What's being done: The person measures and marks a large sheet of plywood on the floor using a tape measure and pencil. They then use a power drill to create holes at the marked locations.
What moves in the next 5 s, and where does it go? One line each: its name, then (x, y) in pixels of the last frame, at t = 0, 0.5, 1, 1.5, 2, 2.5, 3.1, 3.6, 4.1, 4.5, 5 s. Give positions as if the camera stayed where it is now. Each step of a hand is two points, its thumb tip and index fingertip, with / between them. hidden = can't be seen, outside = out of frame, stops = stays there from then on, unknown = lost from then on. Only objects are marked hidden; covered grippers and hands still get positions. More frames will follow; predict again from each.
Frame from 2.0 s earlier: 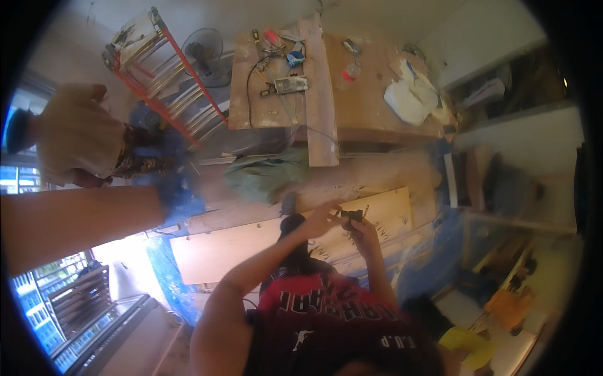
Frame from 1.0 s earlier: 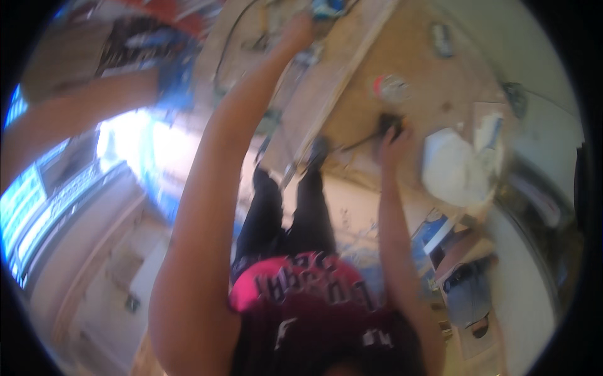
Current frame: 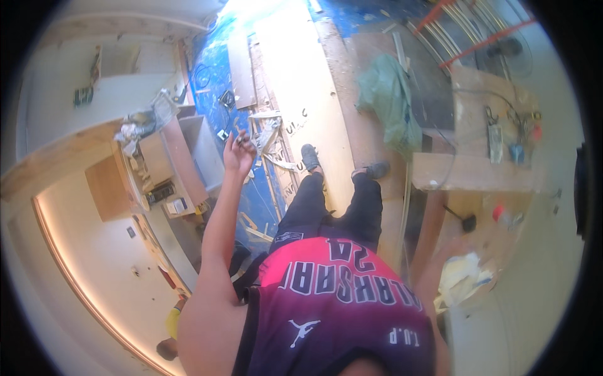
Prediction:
pencil: (237, 132) (211, 211) (181, 230) (183, 219) (186, 209) hidden hidden hidden hidden (173, 50) hidden
left hand: (231, 133)/(243, 131) (211, 211)/(214, 213) (183, 235)/(186, 231) (217, 225)/(223, 224) (184, 211)/(189, 208) (202, 192)/(207, 187) (182, 155)/(186, 152) (189, 128)/(194, 126) (208, 56)/(212, 56) (172, 57)/(175, 60) (177, 59)/(183, 56)
right hand: (467, 238)/(474, 244) (382, 197)/(380, 196) (323, 89)/(326, 88) (279, 94)/(282, 94) (259, 102)/(264, 101) (239, 146)/(243, 146) (190, 66)/(195, 67) (193, 24)/(197, 25) (178, 14)/(179, 16) (174, 43)/(177, 43) (197, 97)/(191, 96)

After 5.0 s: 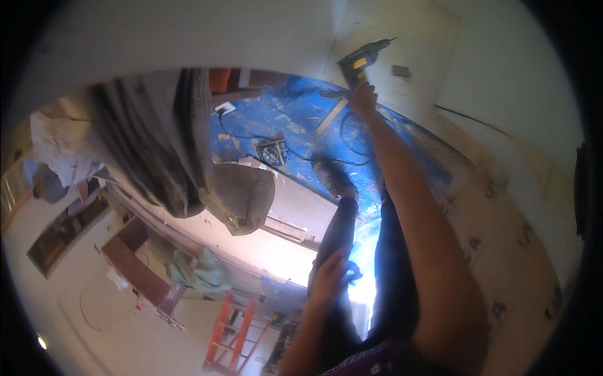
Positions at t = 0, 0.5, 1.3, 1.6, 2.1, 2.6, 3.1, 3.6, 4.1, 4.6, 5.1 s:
grey and yellow power drill: (358, 62) (369, 117) outside (198, 364) (171, 365) (132, 355) (122, 353) (114, 356) (110, 354) stops
small chuck key: hidden hidden hidden hidden hidden hidden hidden (124, 302) (103, 285) (118, 328) (115, 325)
thin drill bit: (393, 39) (320, 162) outside (166, 324) (146, 339) (135, 347) (128, 352) (116, 354) (112, 354) (113, 351) (110, 346)
left hand: (343, 256)/(351, 248) (316, 246)/(349, 244) (230, 356)/(237, 347) (188, 344)/(183, 326) (166, 362)/(156, 344) (146, 338)/(144, 330) (142, 334)/(143, 328) (136, 331)/(136, 325) (138, 334)/(136, 328) (126, 330)/(129, 323) (121, 325)/(121, 316)
right hand: (346, 93)/(364, 77) (386, 137)/(389, 119) outside/(272, 369) (220, 353)/(227, 335) (173, 337)/(179, 332) (136, 308)/(136, 307) (126, 308)/(126, 309) (123, 303)/(122, 299) (101, 283)/(102, 285) (117, 328)/(117, 326) (117, 327)/(116, 324)

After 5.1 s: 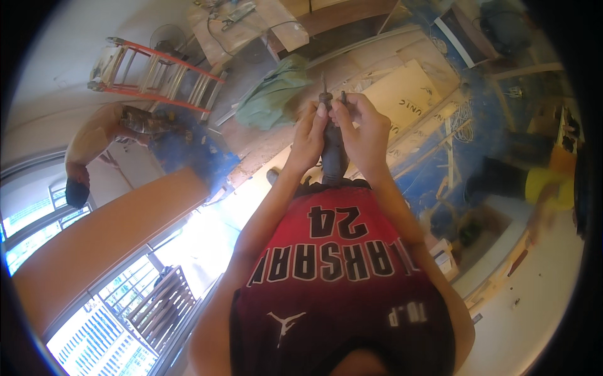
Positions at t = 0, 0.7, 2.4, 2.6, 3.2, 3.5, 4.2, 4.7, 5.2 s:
grey and yellow power drill: (333, 150) (364, 170) (360, 168) (360, 170) (360, 173) (366, 174) (370, 176) (368, 179) (369, 181)
small chuck key: (343, 99) (398, 143) (386, 136) (388, 136) (389, 137) (395, 143) (403, 148) (395, 159) (400, 157)
thin drill bit: (325, 83) (386, 124) (379, 115) hidden hidden hidden hidden (398, 136) (388, 134)
left hand: (325, 108)/(339, 112) (373, 139)/(378, 151) (374, 141)/(374, 140) (374, 147)/(378, 140) (374, 148)/(377, 143) (381, 147)/(383, 149) (385, 149)/(386, 148) (385, 157)/(384, 158) (384, 156)/(386, 161)
right hand: (336, 104)/(341, 102) (389, 138)/(390, 143) (386, 128)/(383, 128) (389, 135)/(388, 130) (399, 129)/(387, 127) (404, 135)/(392, 135) (404, 148)/(400, 137) (400, 157)/(396, 151) (403, 158)/(400, 147)

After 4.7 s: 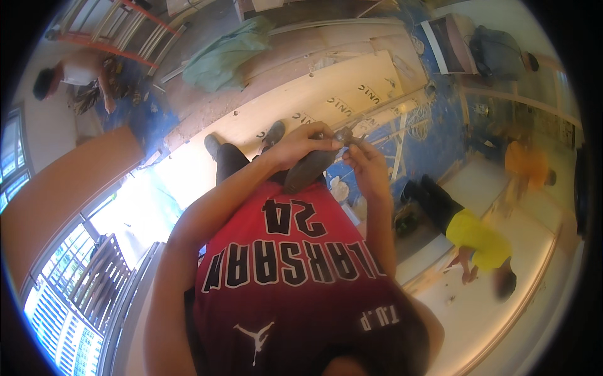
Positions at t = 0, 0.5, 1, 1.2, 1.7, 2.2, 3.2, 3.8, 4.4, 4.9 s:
grey and yellow power drill: (313, 164) (314, 166) (298, 159) (280, 156) (259, 143) (258, 132) (242, 127) (230, 117) (220, 119) (220, 109)
small chuck key: (348, 147) (354, 146) (335, 133) (310, 124) (304, 104) (297, 106) hidden hidden hidden hidden
thin drill bit: (356, 124) (345, 119) (334, 114) (309, 101) (289, 81) (292, 82) (273, 66) (267, 21) hidden hidden
left hand: (338, 144)/(335, 144) (336, 143)/(337, 147) (317, 135)/(317, 137) (298, 126)/(302, 125) (278, 114)/(281, 108) (270, 103)/(277, 106) (256, 100)/(262, 91) (237, 93)/(240, 77) (222, 114)/(221, 109) (227, 108)/(214, 93)
right hand: (353, 146)/(349, 138) (356, 148)/(356, 136) (336, 131)/(329, 123) (319, 122)/(315, 111) (297, 102)/(294, 87) (299, 112)/(301, 96) (309, 92)/(299, 87) (265, 19)/(258, 35) outside (209, 41)/(206, 44)

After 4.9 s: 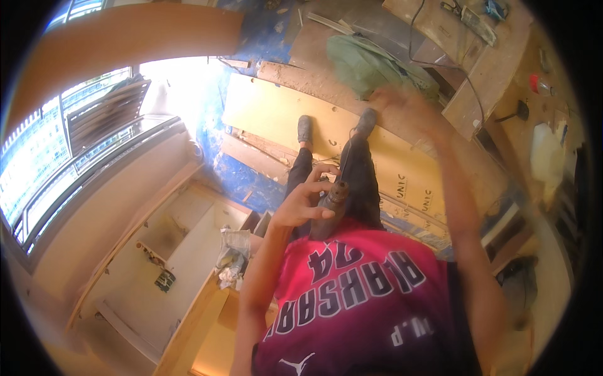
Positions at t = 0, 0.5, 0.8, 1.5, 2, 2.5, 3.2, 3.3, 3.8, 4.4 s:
grey and yellow power drill: (328, 212) (307, 219) (287, 225) (272, 230) (274, 226) (278, 226) (275, 221) (275, 220) (262, 211) (261, 216)
wide-headed Forstner boring bit: hidden hidden hidden (306, 195) (287, 204) (306, 205) (300, 195) (299, 196) (270, 187) (265, 186)
left hand: (332, 222)/(339, 185) (314, 220)/(332, 185) (297, 222)/(315, 198) (277, 231)/(295, 210) (272, 227)/(292, 209) (281, 215)/(298, 205) (283, 207)/(291, 199) (283, 206)/(291, 198) (255, 180)/(275, 187) (254, 187)/(274, 187)
right hand: (389, 98)/(384, 91) (327, 193)/(321, 185) (313, 194)/(314, 189) (316, 199)/(324, 179) (283, 210)/(290, 188) (302, 210)/(306, 194) (293, 196)/(302, 187) (292, 195)/(302, 186) (261, 187)/(270, 175) (256, 187)/(264, 172)

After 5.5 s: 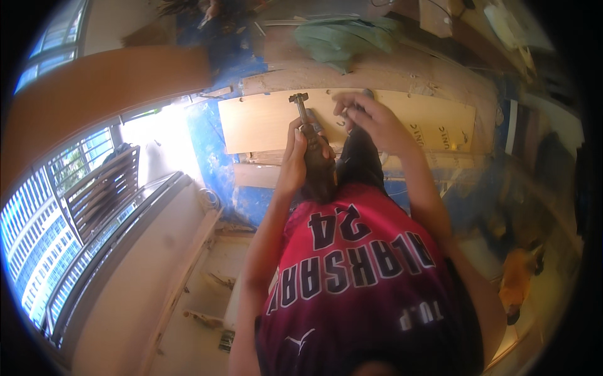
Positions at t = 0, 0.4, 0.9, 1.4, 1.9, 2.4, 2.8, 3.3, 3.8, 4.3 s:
grey and yellow power drill: (318, 167) (313, 171) (328, 153) (334, 156) (333, 165) (329, 168) (329, 171) (329, 177) (329, 185) (326, 183)
small chuck key: (347, 111) (312, 123) (341, 96) (347, 98) (348, 117) (351, 116) (333, 123) (337, 132) (345, 146) (335, 143)
wide-headed Forstner boring bit: (301, 105) (290, 91) (314, 65) (326, 65) (326, 83) (319, 89) (318, 90) (320, 99) (330, 109) (323, 108)
left hand: (295, 129)/(313, 120) (281, 120)/(308, 109) (303, 93)/(329, 81) (323, 92)/(342, 82) (321, 108)/(339, 106) (314, 111)/(334, 111) (311, 114)/(333, 114) (314, 122)/(335, 123) (327, 137)/(343, 137) (320, 134)/(336, 134)
right hand: (343, 112)/(336, 98) (327, 132)/(315, 115) (348, 109)/(339, 91) (348, 97)/(351, 97) (347, 116)/(349, 112) (358, 126)/(353, 119) (348, 138)/(343, 130) (348, 152)/(343, 143) (345, 169)/(350, 158) (338, 164)/(337, 156)

